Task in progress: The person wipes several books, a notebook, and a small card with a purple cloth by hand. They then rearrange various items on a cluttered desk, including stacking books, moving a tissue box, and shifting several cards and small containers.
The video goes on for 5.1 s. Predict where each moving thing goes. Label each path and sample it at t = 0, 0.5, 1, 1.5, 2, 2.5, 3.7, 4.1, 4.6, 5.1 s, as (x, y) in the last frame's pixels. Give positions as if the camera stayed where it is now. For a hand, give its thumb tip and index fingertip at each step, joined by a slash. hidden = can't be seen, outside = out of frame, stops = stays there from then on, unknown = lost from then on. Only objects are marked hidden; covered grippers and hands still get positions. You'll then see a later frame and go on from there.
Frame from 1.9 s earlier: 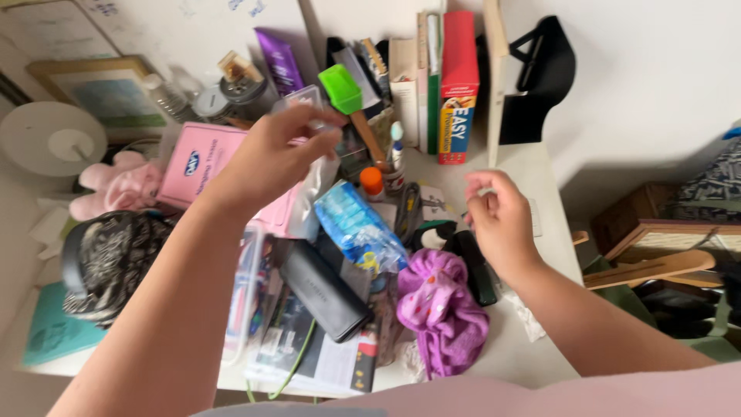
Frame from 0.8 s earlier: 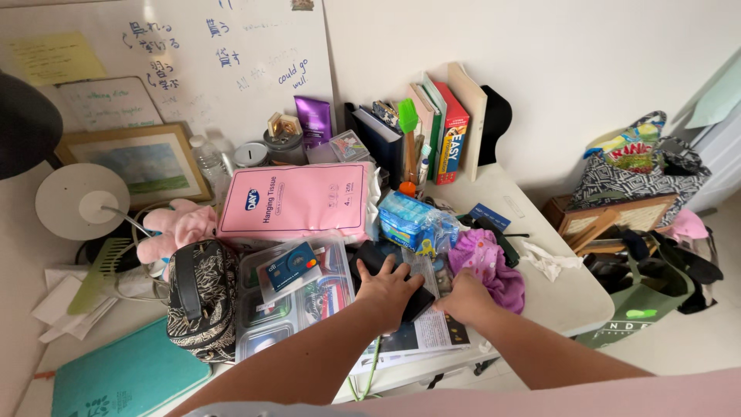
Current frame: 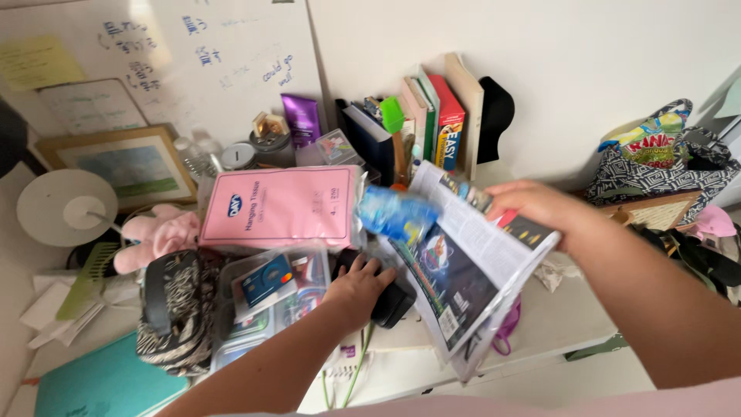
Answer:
folded magazine: (472, 266) (597, 74) (481, 92) (469, 96) (499, 83) (508, 93) (495, 110) stops
black glasses case: (376, 290) (374, 306) (374, 306) (374, 306) (374, 306) hidden (359, 273) (349, 286) (348, 281) (358, 283)
white notebook with tomato cartoon: hidden (404, 305) (404, 305) (404, 305) (404, 305) (404, 305) (415, 299) (403, 311) (403, 297) (467, 278)
left hand: (366, 306)/(393, 271) (377, 273)/(375, 264) (479, 110)/(466, 75) (466, 124)/(457, 79) (487, 97)/(471, 98) (469, 121)/(460, 92) (382, 331)/(399, 324) (369, 347)/(387, 322) (372, 337)/(382, 291) (373, 348)/(381, 318)
right hand: (494, 214)/(473, 207) (624, 109)/(617, 79) (483, 164)/(481, 139) (472, 172)/(478, 139) (502, 138)/(498, 129) (499, 143)/(495, 139) (438, 328)/(449, 335) (415, 329)/(432, 328) (418, 324)/(425, 326) (506, 251)/(509, 261)

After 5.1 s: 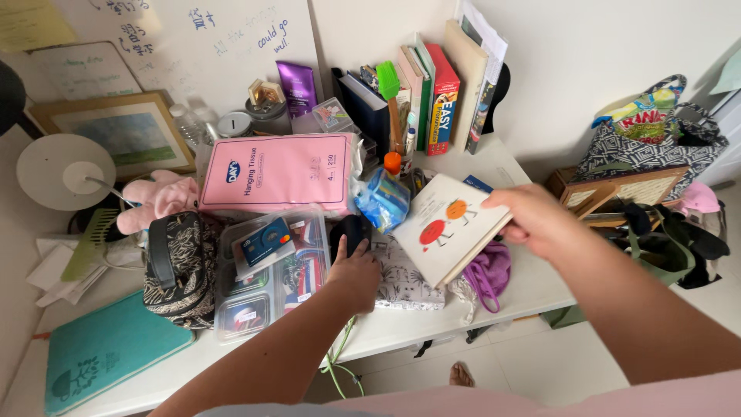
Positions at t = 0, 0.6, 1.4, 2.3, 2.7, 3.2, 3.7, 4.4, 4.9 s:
purple cloth: (489, 272) (489, 272) (489, 272) (469, 194) (475, 174) (502, 110) (557, 64) stops
white notebook with tomato cartoon: (452, 229) (417, 272) (412, 274) (437, 242) (390, 215) (376, 215) (444, 155) (462, 149) (445, 129)
black-and-white floral book: (405, 281) hidden hidden (399, 274) (405, 229) (416, 211) (472, 114) hidden hidden
left hand: (364, 295)/(371, 270) (376, 285)/(366, 272) (383, 261)/(378, 272) (389, 220)/(398, 233) (375, 206)/(399, 210) (352, 197)/(376, 199) (408, 134)/(416, 143) (448, 126)/(427, 122) (428, 112)/(402, 107)
right hand: (488, 201)/(490, 210) (450, 298)/(449, 295) (426, 272)/(428, 273) (459, 224)/(444, 242) (470, 175)/(465, 198) (468, 128)/(455, 132) (484, 102)/(465, 98) (481, 73)/(480, 74) (507, 82)/(504, 86)

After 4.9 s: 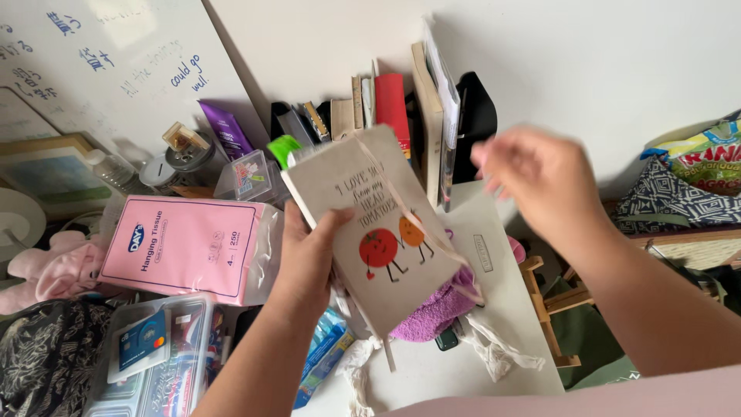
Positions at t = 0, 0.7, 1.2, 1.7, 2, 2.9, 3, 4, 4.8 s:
folded magazine: (447, 114) (490, 85) (493, 84) (517, 94) (527, 93) (510, 118) stops
purple cloth: (438, 308) (438, 308) (438, 308) (438, 308) (438, 308) (431, 282) (416, 295) (425, 275) (425, 275)
white notebook with tomato cartoon: (376, 232) (445, 243) (448, 111) (464, 123) (470, 113) (470, 97) stops
black-and-white floral book: hidden (408, 287) (422, 100) (446, 123) (451, 117) (453, 133) stops
tall cream book: (428, 122) (459, 113) (470, 96) (492, 98) (497, 99) (484, 121) stops
teal notebook: outside outside outside outside outside outside outside outside (50, 397)
pink tissue pack: (188, 248) (188, 248) (188, 248) (188, 248) (188, 248) (188, 248) (188, 248) (189, 252) (171, 249)
left hand: (346, 212)/(325, 190) (394, 210)/(393, 212) (452, 138)/(421, 131) (469, 167)/(431, 161) (471, 159)/(438, 148) (370, 280)/(370, 278) (383, 320)/(382, 325) outside/(171, 398) outside
right hand: (475, 166)/(476, 166) (470, 118)/(482, 117) (476, 118)/(488, 114) (475, 153)/(504, 111) (481, 160)/(485, 155) (441, 279)/(450, 243) (429, 301)/(423, 269) (241, 252)/(262, 245) outside

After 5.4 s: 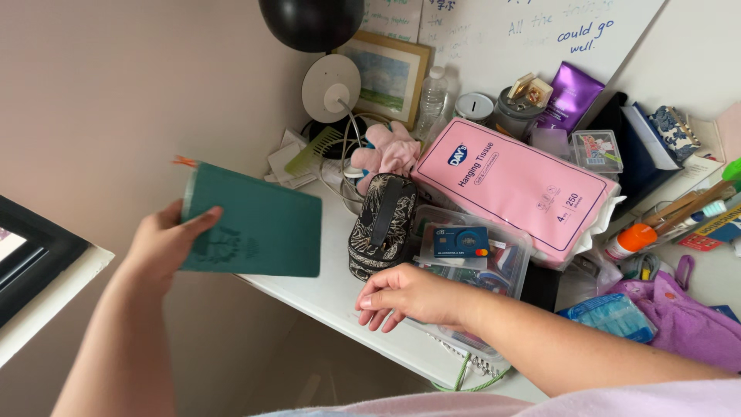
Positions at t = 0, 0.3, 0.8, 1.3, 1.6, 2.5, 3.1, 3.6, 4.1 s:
teal notebook: (251, 222) (333, 179) (558, 258) (562, 289) (559, 290) (610, 284) outside outside outside
left hand: (215, 210)/(212, 206) (262, 195)/(274, 191) (628, 319)/(592, 206) (574, 263)/(589, 216) (565, 249)/(584, 186) (610, 248)/(594, 236) outside outside outside
right hand: (363, 301)/(360, 312) (394, 233)/(368, 224) (597, 235)/(575, 233) (615, 282)/(585, 277) (615, 289)/(588, 283) (662, 288)/(633, 277) outside outside outside

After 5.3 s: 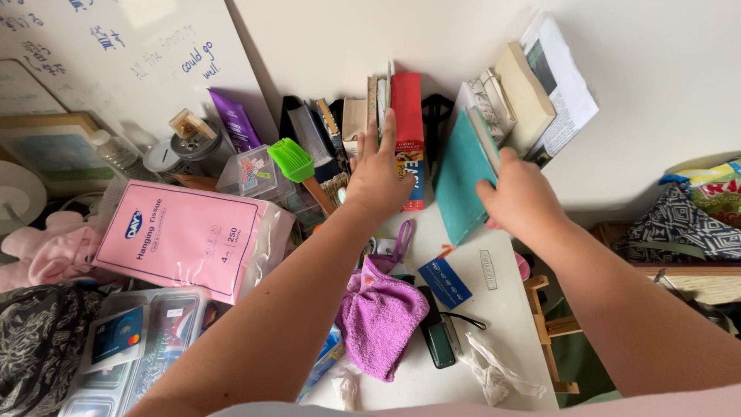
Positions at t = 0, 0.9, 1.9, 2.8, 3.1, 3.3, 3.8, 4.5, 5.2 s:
black glasses case: (233, 361) (233, 361) (233, 361) (233, 361) (233, 361) (233, 361) (233, 361) (233, 361) (108, 411)
teal notebook: (465, 176) (428, 158) stops
black patterned pouch: (41, 345) (41, 345) (49, 338) outside stops
blue credit card in sleeve: (117, 335) (117, 335) (117, 335) (116, 333) (53, 386) (81, 371) (138, 358) outside outside
clear compartment box: (137, 353) (137, 353) (137, 353) (137, 353) (137, 353) (137, 353) (128, 385) outside outside
left hand: (410, 182)/(385, 110) (425, 264)/(413, 194) (9, 339)/outside outside (52, 380)/(80, 364) (56, 378)/(63, 367) (100, 367)/(136, 359) outside (135, 385)/(136, 371)
right hand: (482, 184)/(499, 177) (456, 175)/(473, 137) (141, 360)/(143, 335) (121, 368)/(101, 314) outside/(7, 377) (73, 401)/(63, 356) (248, 344)/(259, 355) (74, 402)/(79, 405) (228, 376)/(237, 354)

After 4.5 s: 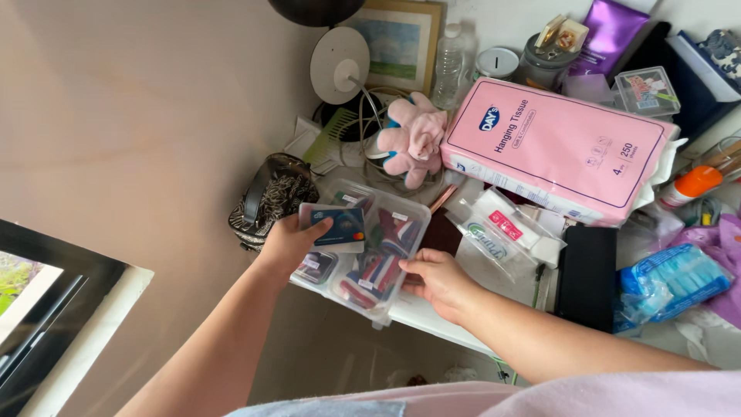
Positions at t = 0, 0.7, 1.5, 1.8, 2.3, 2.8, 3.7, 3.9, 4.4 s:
black glasses case: (586, 278) (600, 270) outside stops
blue credit card in sleeve: (336, 226) (366, 225) (366, 225) (366, 225) hidden hidden hidden hidden hidden
clear packet with green logo and pink label: (504, 232) (504, 232) (524, 230) (506, 217) (392, 213) stops
white paper sheets: (496, 276) (496, 276) (496, 276) (496, 276) (496, 276) (526, 267) (493, 236) (491, 205) (565, 203)
spiral sketch pad: (544, 290) (544, 290) (544, 290) (544, 290) (544, 290) (621, 309) hidden hidden hidden
butterfly sticker sheet: hidden hidden hidden hidden (529, 228) (551, 241) hidden hidden hidden
white charger with green cable: (546, 251) (546, 251) (600, 257) (611, 258) (611, 258) (611, 258) hidden hidden hidden
left hand: (329, 220)/(324, 223) (462, 266)/(451, 255) (505, 246)/(481, 248) (491, 216)/(478, 221) (452, 211)/(447, 213) (505, 273)/(488, 276) (462, 249)/(460, 233) (435, 213)/(456, 214) (500, 201)/(519, 200)
right hand: (404, 262)/(409, 265) (572, 288)/(589, 270) (559, 310)/(562, 293) (525, 319)/(531, 280) (517, 266)/(510, 225) (556, 317)/(533, 271) (560, 241)/(540, 227) (589, 230)/(573, 202) (600, 232)/(625, 193)

